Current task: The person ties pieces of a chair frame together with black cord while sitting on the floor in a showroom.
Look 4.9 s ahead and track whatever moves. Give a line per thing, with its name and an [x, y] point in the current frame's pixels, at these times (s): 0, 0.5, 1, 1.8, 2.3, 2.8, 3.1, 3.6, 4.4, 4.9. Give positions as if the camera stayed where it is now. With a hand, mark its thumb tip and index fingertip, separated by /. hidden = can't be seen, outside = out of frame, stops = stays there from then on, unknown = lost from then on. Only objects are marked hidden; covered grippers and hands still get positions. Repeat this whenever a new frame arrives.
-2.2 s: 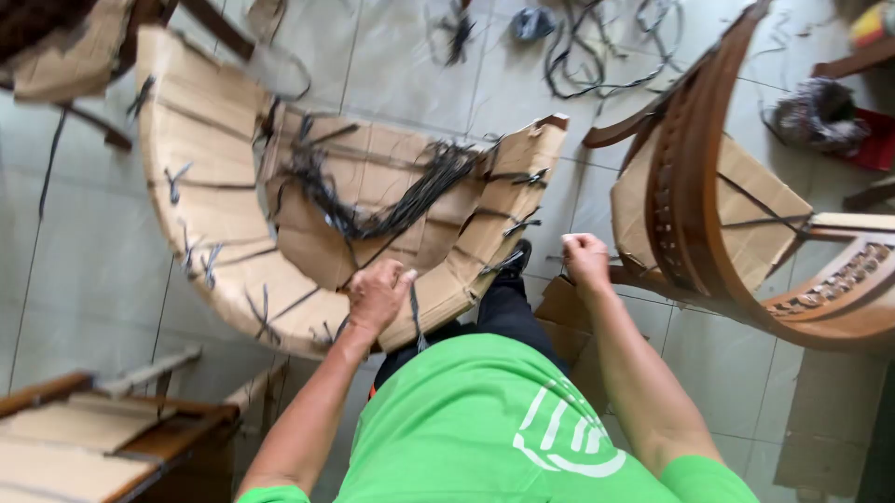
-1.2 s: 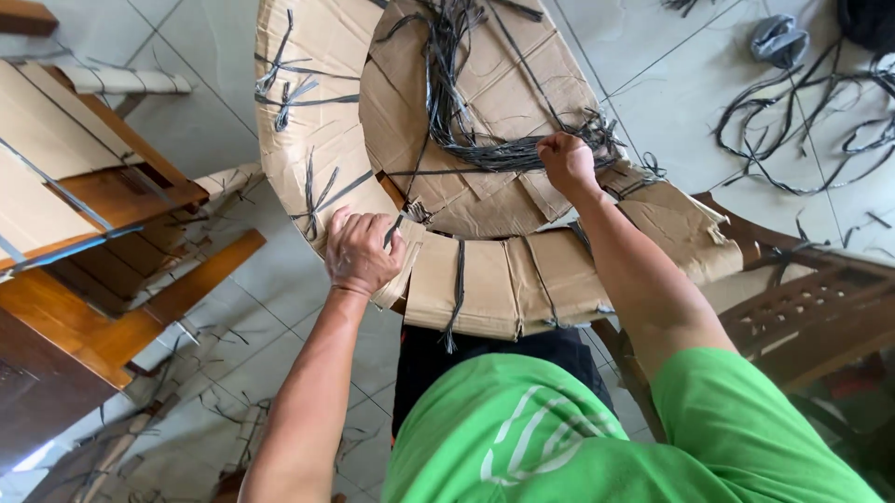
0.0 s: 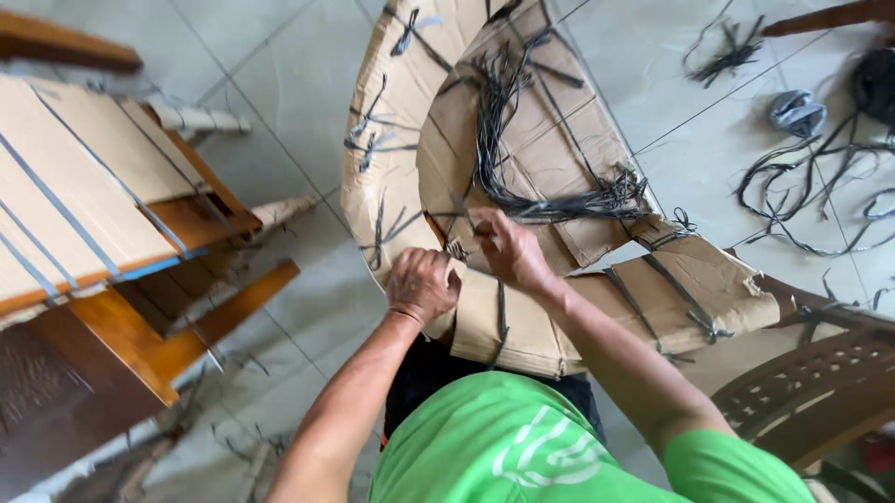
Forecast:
black cord piece: [463, 212] [524, 267] [548, 352] [544, 400] [509, 412] [511, 400] [508, 395] [511, 384] [518, 392] [493, 403]
left hand: [452, 272]/[446, 264] [454, 247]/[488, 279] [486, 216]/[485, 169] [486, 202]/[469, 158] [535, 351]/[531, 378] [522, 285]/[500, 307] [509, 279]/[486, 303] [498, 282]/[496, 294] [498, 310]/[474, 313] [508, 414]/[485, 396]
right hand: [483, 243]/[474, 214] [501, 308]/[537, 271] [595, 431]/[632, 419] outside [510, 443]/[519, 428] [518, 471]/[533, 460] [522, 467]/[536, 460] [533, 474]/[546, 465] [556, 476]/[564, 472] [481, 414]/[489, 395]

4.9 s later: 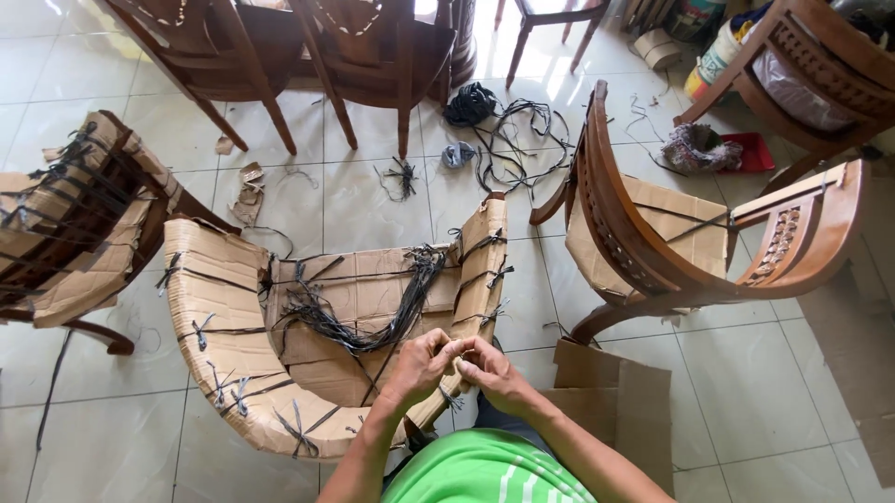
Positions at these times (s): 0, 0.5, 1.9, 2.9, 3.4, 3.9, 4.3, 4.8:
black cord piece: [456, 355] [457, 360] [438, 331] [448, 297] [499, 310] [502, 299] stops
left hand: [464, 346]/[453, 361] [443, 352]/[438, 367] [419, 319]/[424, 324] [419, 268]/[425, 271] [480, 294]/[483, 299] [501, 309]/[509, 309] [504, 312]/[508, 316] [500, 307]/[507, 303]
right hand: [459, 367]/[451, 356] [469, 358]/[471, 362] [515, 317]/[514, 318] [507, 334]/[509, 341] [520, 320]/[520, 327] [501, 301]/[506, 303] [507, 285]/[507, 282] [512, 296]/[513, 302]

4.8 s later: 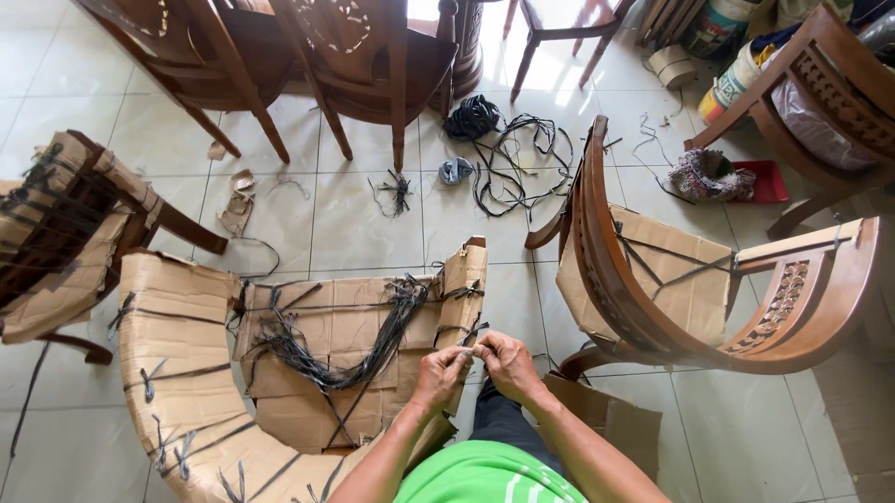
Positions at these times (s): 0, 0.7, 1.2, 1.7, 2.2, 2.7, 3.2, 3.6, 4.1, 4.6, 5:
black cord piece: [471, 351] [475, 344] [478, 342] [480, 343] [485, 359] [488, 368] [465, 359] [465, 358] [459, 362] [457, 364] [459, 370]
left hand: [468, 355]/[476, 352] [465, 335]/[469, 344] [469, 340]/[468, 341] [468, 344]/[463, 349] [465, 358]/[456, 370] [469, 364]/[463, 371] [465, 361]/[464, 369] [463, 354]/[458, 367] [459, 352]/[454, 369] [455, 362]/[451, 374] [449, 365]/[452, 367]
right hand: [478, 349]/[479, 355] [484, 337]/[488, 347] [492, 334]/[491, 342] [504, 338]/[502, 348] [509, 354]/[506, 365] [518, 366]/[519, 358] [468, 370]/[466, 363] [470, 372]/[475, 355] [463, 372]/[464, 363] [464, 377]/[462, 371] [465, 373]/[464, 377]

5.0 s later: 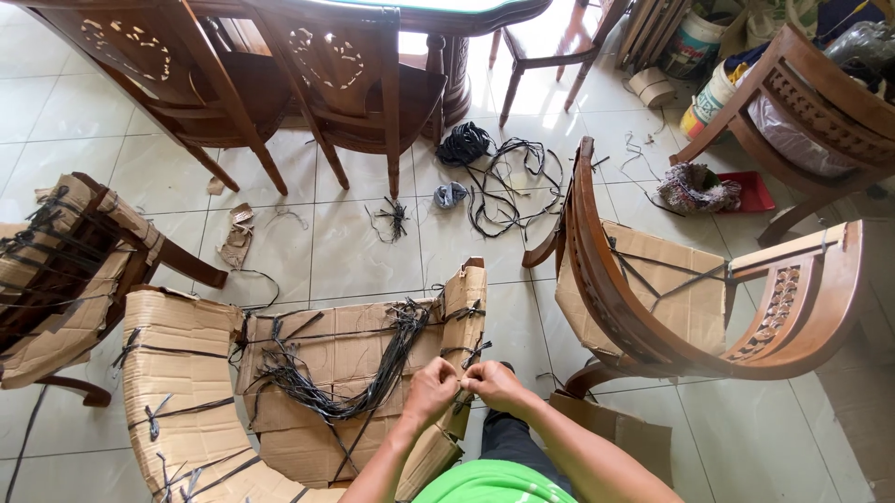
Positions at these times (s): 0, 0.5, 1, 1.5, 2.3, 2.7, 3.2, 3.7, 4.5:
black cord piece: [460, 383] [461, 384] [466, 391] [484, 387] [469, 372] [465, 375] stops
left hand: [449, 379]/[452, 380] [453, 385]/[448, 390] [449, 394]/[448, 406] [469, 380]/[471, 384] [471, 389]/[472, 386] [467, 378]/[464, 383] [456, 376]/[450, 360] [461, 387]/[455, 358] [461, 388]/[455, 360]
right hand: [466, 385]/[465, 390] [464, 384]/[465, 393] [483, 382]/[488, 391] [509, 388]/[516, 400] [471, 378]/[464, 380] [473, 381]/[471, 383] [469, 379]/[471, 383] stops

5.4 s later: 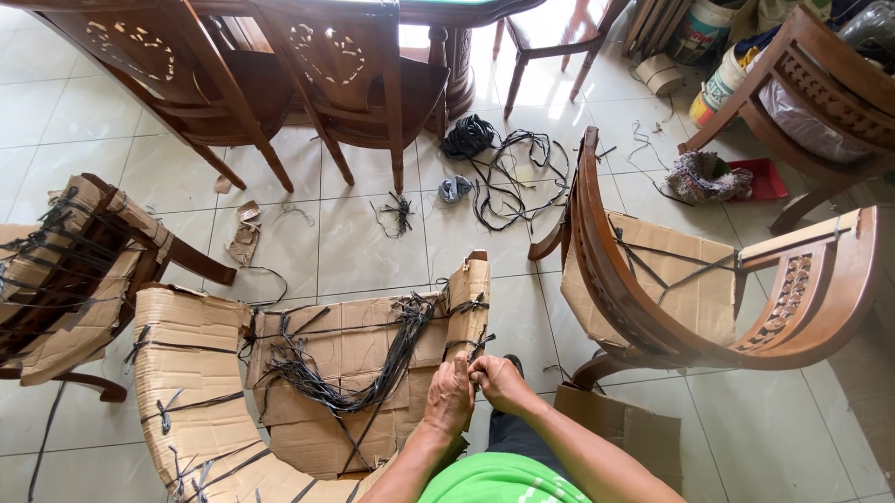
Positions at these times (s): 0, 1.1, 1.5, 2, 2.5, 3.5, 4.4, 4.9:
black cord piece: [470, 372] [471, 375] [474, 377] [488, 364] stops
black cord piece: hidden hidden hidden hidden hidden [365, 379] [304, 323] [377, 399]
left hand: [466, 377]/[463, 351] [466, 380]/[465, 385] [459, 385]/[456, 387] [390, 393]/[381, 380] [266, 472]/[218, 489] [271, 463]/[228, 480] [277, 446]/[233, 465] [334, 365]/[351, 355]
right hand: [475, 375]/[471, 379] [476, 377]/[477, 382] [487, 366]/[491, 375] [565, 366]/[568, 366] [503, 310]/[501, 307] [381, 393]/[372, 387] [356, 358]/[320, 328] [426, 448]/[389, 404]

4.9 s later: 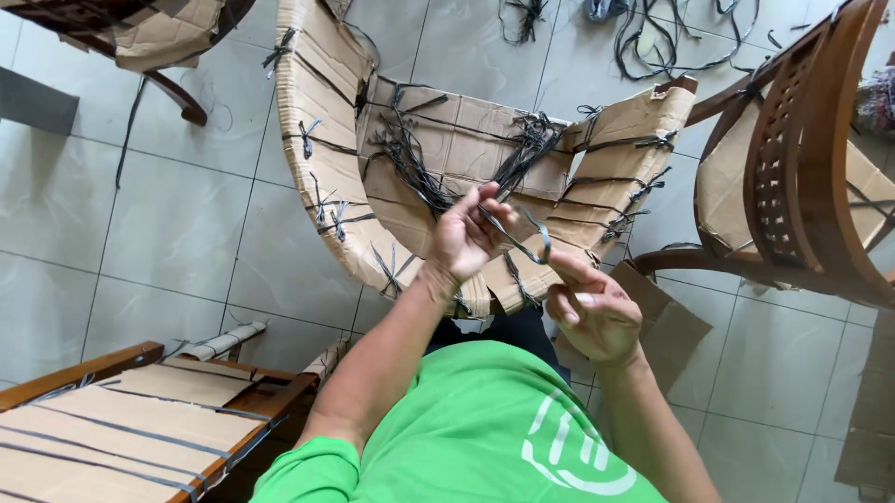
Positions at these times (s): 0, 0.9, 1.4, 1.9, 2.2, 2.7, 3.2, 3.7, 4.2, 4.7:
black cord piece: [524, 240] [508, 250] [510, 251] [581, 255] [548, 273] [585, 317] [529, 247] [517, 245] [542, 223] [593, 281]
left hand: [471, 188]/[493, 184] [516, 224]/[528, 244] [476, 165]/[498, 191] [572, 249]/[584, 237] [541, 244]/[541, 252] [528, 244]/[527, 251] [532, 242]/[528, 247] [521, 232]/[525, 233] [512, 174]/[515, 178] [577, 287]/[577, 288]
right hand: [584, 307]/[555, 250] [538, 336]/[506, 291] [572, 346]/[557, 313] [561, 288]/[599, 241] [571, 294]/[563, 288] [624, 345]/[624, 344] [555, 279]/[553, 281] [546, 295]/[542, 300] [581, 302]/[573, 309] [587, 308]/[583, 316]

